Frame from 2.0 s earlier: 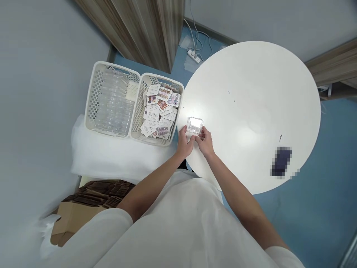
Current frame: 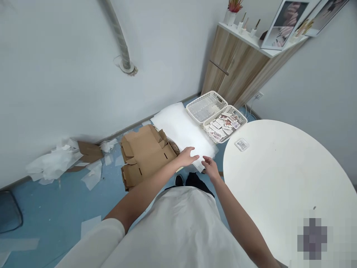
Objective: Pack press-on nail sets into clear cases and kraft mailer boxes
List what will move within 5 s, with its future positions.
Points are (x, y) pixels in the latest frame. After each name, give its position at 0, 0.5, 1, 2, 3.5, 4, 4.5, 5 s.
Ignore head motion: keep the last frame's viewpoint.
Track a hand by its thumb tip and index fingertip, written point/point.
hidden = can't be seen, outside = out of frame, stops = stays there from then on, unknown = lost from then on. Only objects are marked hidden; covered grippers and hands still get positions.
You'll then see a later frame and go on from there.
white foam wrapping sheet: (183, 132) (183, 132) (182, 129) (182, 132) (264, 192) (265, 187) (263, 188) (262, 188)
left hand: (199, 157)/(195, 149) (196, 139)/(192, 138) (194, 137)/(194, 140) (192, 141)/(188, 137) (257, 179)/(262, 172) (255, 184)/(258, 175) (249, 200)/(255, 191) (245, 195)/(252, 191)
right hand: (202, 161)/(203, 157) (196, 143)/(201, 138) (189, 149)/(189, 139) (198, 136)/(190, 133) (295, 210)/(315, 205) (269, 219)/(282, 209) (258, 219)/(264, 209) (260, 216)/(262, 206)

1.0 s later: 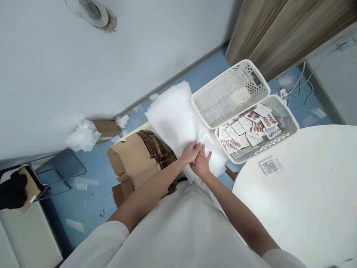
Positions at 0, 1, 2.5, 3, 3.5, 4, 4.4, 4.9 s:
white foam wrapping sheet: (185, 130) (183, 141) (281, 237) (285, 219) (281, 217) stops
left hand: (200, 146)/(200, 150) (195, 159)/(191, 149) (278, 230)/(290, 224) (271, 217)/(280, 207) (256, 229)/(268, 223) (252, 223)/(263, 220) (253, 223)/(265, 218) (255, 183)/(259, 167)
right hand: (192, 161)/(194, 146) (204, 154)/(194, 145) outside (274, 254)/(296, 254) (260, 245)/(272, 238) (264, 244)/(270, 234) (263, 246)/(273, 238) (260, 213)/(270, 203)

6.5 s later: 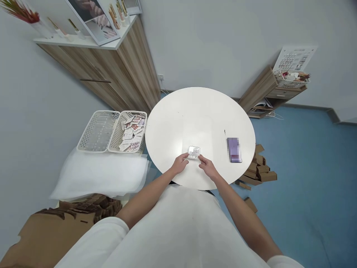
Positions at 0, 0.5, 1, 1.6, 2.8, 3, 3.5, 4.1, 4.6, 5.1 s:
clear case of press-on nails: (194, 153) (198, 160) (196, 164) (196, 164) (196, 164) (195, 163) (194, 164) (194, 171) hidden hidden
white foam wrapping sheet: (196, 150) (196, 150) (196, 150) (196, 152) (198, 150) (198, 149) (197, 150) (197, 156) (194, 160) (195, 159)
left hand: (187, 162)/(189, 153) (192, 169)/(194, 162) (188, 180)/(189, 172) (179, 176)/(184, 173) (181, 165)/(189, 161) (184, 165)/(192, 166) (188, 174)/(192, 168) (189, 176)/(190, 170) (189, 174)/(188, 170) (182, 166)/(180, 166)
right hand: (200, 166)/(198, 155) (203, 173)/(200, 163) (200, 178)/(199, 175) (196, 182)/(196, 177) (207, 171)/(205, 163) (206, 173)/(198, 167) (197, 173)/(196, 170) (196, 178)/(196, 173) (196, 174)/(196, 172) (207, 171)/(205, 171)

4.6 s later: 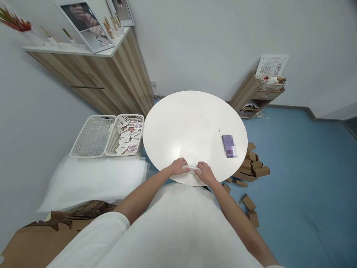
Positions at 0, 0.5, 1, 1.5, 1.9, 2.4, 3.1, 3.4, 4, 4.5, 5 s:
left hand: (189, 171)/(188, 168) (182, 164)/(180, 165) (183, 162)/(181, 152) (187, 172)/(191, 164) (189, 170)/(190, 165) (181, 161)/(178, 165) (180, 160)/(178, 152) (187, 167)/(189, 157) (186, 167)/(185, 160) (179, 159)/(175, 163) (186, 163)/(185, 154)
right hand: (196, 170)/(196, 169) (206, 167)/(204, 168) (207, 170)/(207, 162) (198, 174)/(197, 170) (197, 174)/(198, 168) (197, 156)/(199, 158) (207, 156)/(206, 151) (196, 166)/(193, 159) (195, 169)/(196, 166) (202, 161)/(202, 160) (202, 163)/(210, 155)

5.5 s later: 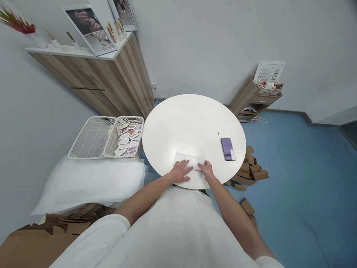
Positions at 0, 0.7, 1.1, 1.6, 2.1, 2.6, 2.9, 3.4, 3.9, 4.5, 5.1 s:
white foam wrapping sheet: (190, 162) (186, 161) (182, 162) (179, 162) (184, 160) (183, 160) (184, 158) (185, 166) (187, 164) stops
left hand: (191, 179)/(194, 169) (188, 179)/(193, 168) (176, 174)/(171, 166) (175, 169)/(175, 170) (183, 171)/(184, 168) (182, 172)/(183, 166) (183, 172)/(185, 164) (185, 178)/(185, 167) (185, 167)/(184, 162) (182, 163)/(180, 161) (182, 164)/(178, 164)
right hand: (199, 163)/(201, 160) (195, 167)/(191, 162) (191, 170)/(188, 160) (187, 173)/(183, 164) (187, 169)/(186, 162) (186, 166)/(186, 162) (186, 174)/(183, 162) (186, 179)/(184, 168) unknown

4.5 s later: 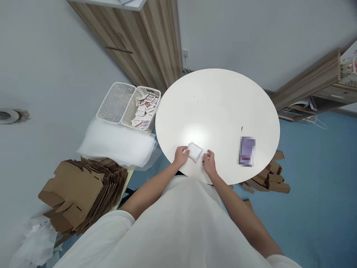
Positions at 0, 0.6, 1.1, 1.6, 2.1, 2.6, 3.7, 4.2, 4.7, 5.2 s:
white foam wrapping sheet: (195, 152) (194, 151) (181, 138) (167, 120) stops
left hand: (188, 150)/(187, 148) (189, 151)/(186, 149) (177, 142)/(174, 138) (166, 130)/(162, 123) (165, 132)/(160, 124) (159, 155)/(159, 149) (81, 209)/(81, 200) (83, 213)/(82, 201) (84, 212)/(89, 206) (85, 207)/(92, 206)
right hand: (206, 154)/(208, 150) (203, 157)/(203, 154) (181, 145)/(188, 140) (167, 128)/(174, 120) (169, 134)/(177, 125) (176, 155)/(177, 149) (98, 190)/(96, 181) (97, 188)/(101, 181) unknown

